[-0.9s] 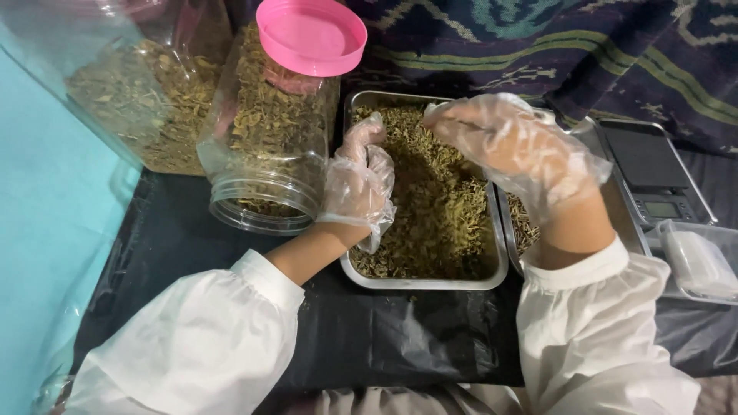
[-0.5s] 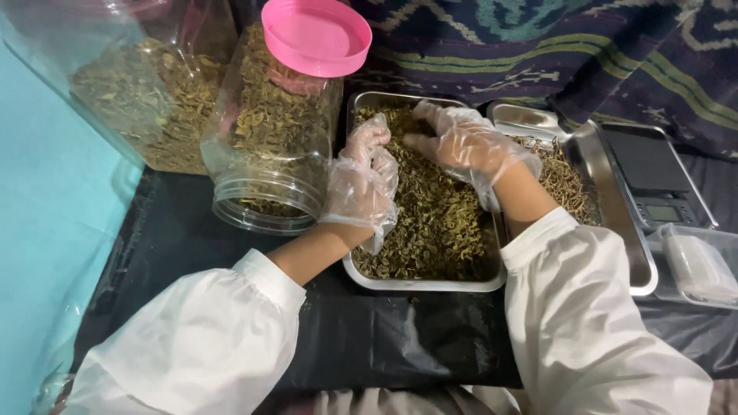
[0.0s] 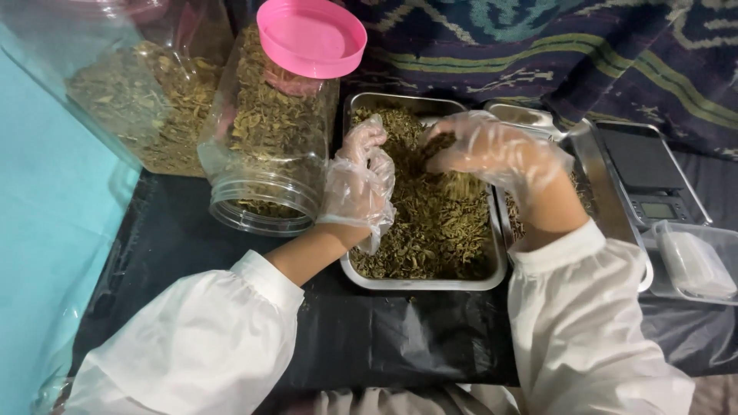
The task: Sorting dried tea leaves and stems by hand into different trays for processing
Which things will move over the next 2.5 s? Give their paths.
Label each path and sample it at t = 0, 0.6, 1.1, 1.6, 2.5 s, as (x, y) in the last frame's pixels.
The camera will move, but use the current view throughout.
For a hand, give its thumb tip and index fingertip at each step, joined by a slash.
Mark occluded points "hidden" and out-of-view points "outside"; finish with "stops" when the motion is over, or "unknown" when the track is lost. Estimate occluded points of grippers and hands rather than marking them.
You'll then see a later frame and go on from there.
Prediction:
handful of dried tea leaves: (439, 146) (458, 204) (429, 174) (435, 173) (450, 162)
right hand: (428, 170)/(418, 143) (466, 230)/(453, 187) (429, 176)/(418, 163) (441, 172)/(436, 169) (470, 171)/(453, 164)

